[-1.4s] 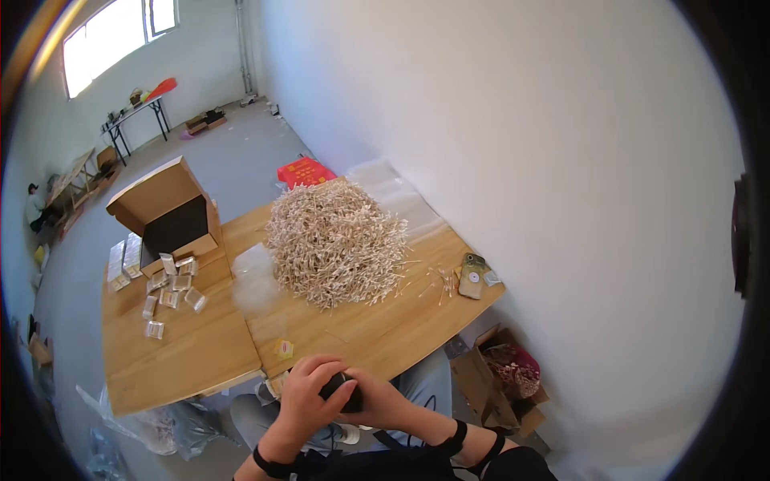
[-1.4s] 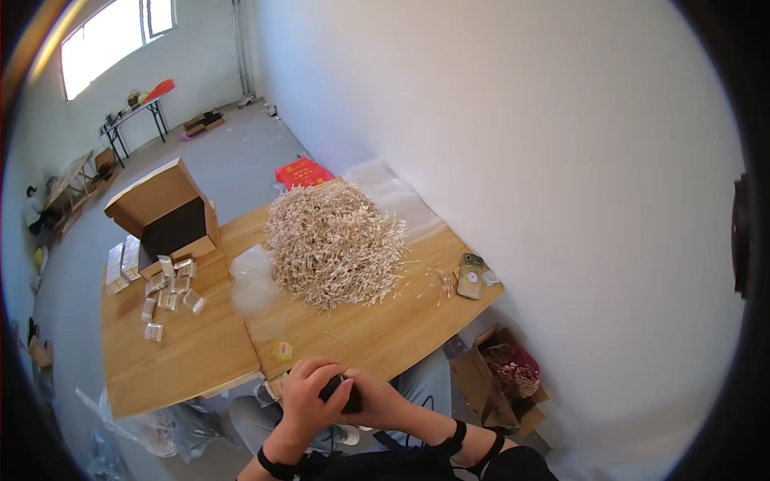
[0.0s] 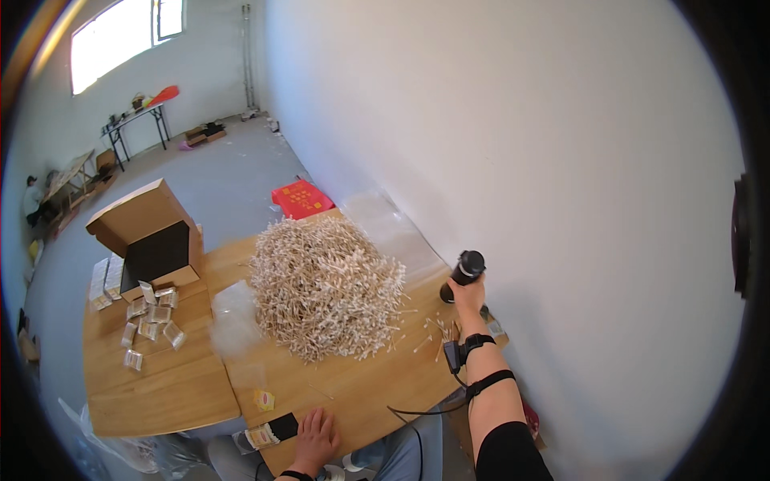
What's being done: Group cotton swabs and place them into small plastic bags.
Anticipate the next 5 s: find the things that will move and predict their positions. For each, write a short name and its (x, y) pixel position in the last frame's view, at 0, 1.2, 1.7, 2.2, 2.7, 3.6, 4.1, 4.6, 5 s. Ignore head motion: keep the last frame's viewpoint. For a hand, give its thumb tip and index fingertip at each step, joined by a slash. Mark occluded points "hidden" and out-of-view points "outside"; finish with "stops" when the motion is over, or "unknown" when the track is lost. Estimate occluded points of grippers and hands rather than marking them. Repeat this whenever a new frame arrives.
left hand: (338, 434)/(331, 417) (333, 418)/(322, 399) stops
right hand: (448, 280)/(473, 270) (340, 398)/(341, 393) (327, 371)/(323, 357) (344, 401)/(340, 395) (340, 370)/(336, 361) (338, 373)/(341, 365) (328, 376)/(329, 368) (339, 395)/(336, 386) (327, 372)/(327, 367)

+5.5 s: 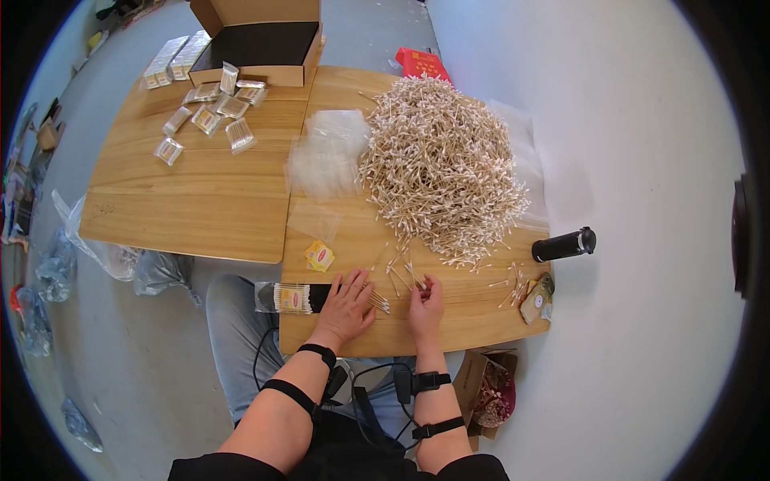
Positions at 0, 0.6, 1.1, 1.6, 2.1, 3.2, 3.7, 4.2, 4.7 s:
right hand: (409, 288)/(419, 277) (392, 295)/(395, 293) (389, 296)/(390, 291) (390, 279)/(393, 274) (388, 298)/(391, 296) (400, 298)/(406, 293) (405, 304)/(407, 302) (416, 306)/(420, 306) (416, 308)/(420, 308)

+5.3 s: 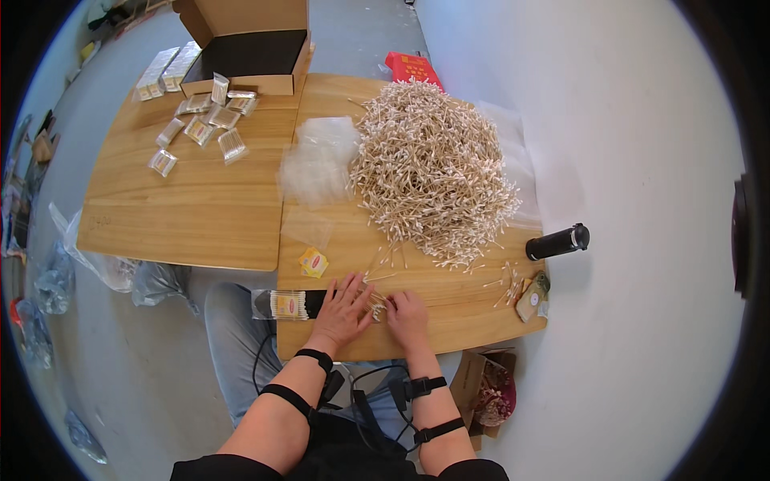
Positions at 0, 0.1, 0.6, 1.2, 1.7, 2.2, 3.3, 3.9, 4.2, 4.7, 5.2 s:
right hand: (388, 302)/(392, 300) (380, 297)/(384, 297) (384, 271)/(387, 261) (391, 300)/(399, 286) (374, 313)/(390, 293) (377, 309)/(391, 292) (365, 319)/(388, 295) (365, 310)/(375, 283) (362, 310)/(372, 284) (388, 314)/(383, 308) (384, 313)/(380, 306)

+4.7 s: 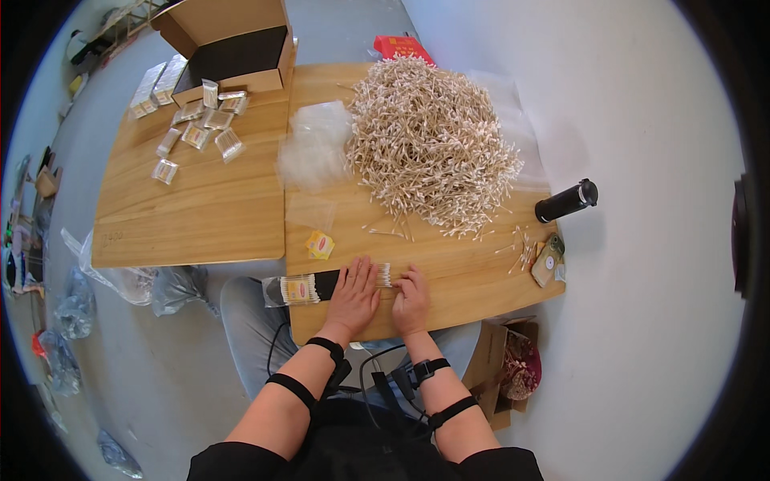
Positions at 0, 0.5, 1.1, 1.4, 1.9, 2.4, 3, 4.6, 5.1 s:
small bunch of cotton swabs: (380, 275) (380, 276) (380, 276) (380, 277) (382, 276) (380, 275) (362, 276) (327, 282) (315, 284)
right hand: (402, 291)/(396, 285) (398, 289)/(393, 283) (396, 289)/(391, 279) (396, 289)/(390, 276) (395, 288)/(391, 273) (379, 290)/(387, 261) (369, 288)/(376, 260) (323, 300)/(337, 264) (309, 303)/(323, 267)

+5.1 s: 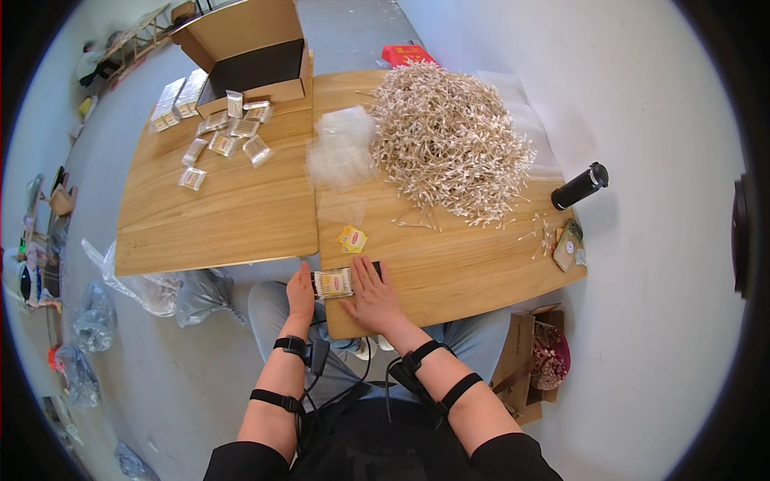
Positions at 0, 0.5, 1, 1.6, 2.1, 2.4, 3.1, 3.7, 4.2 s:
left hand: (303, 264)/(312, 278) (297, 276)/(311, 277) (301, 276)/(312, 276) (312, 274)/(317, 275) (306, 288)/(312, 292) (311, 290)/(315, 295) (313, 292)/(317, 296) (305, 278)/(313, 279) (312, 276)/(315, 276)

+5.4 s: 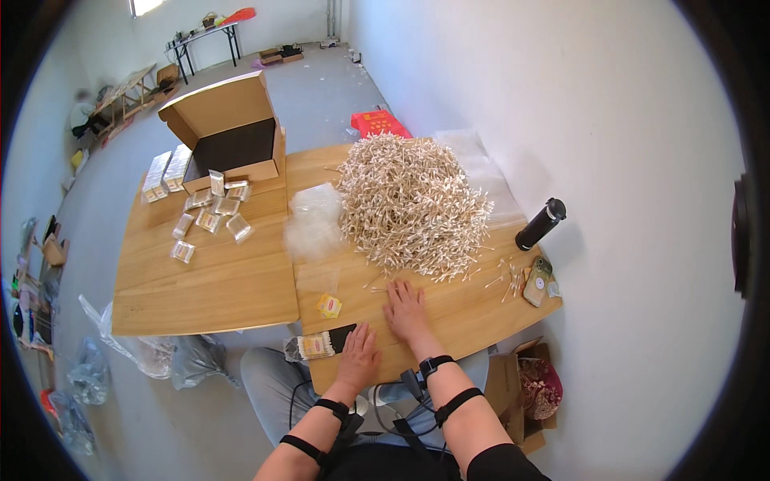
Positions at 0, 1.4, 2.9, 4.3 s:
small bunch of cotton swabs: (387, 287) (382, 348) (381, 336) (388, 330)
left hand: (377, 352)/(372, 331) (378, 370)/(373, 343) (377, 347)/(376, 332) (385, 340)/(377, 306)
right hand: (387, 306)/(394, 282) (396, 347)/(398, 340) (389, 318)/(377, 309) (401, 314)/(395, 311)

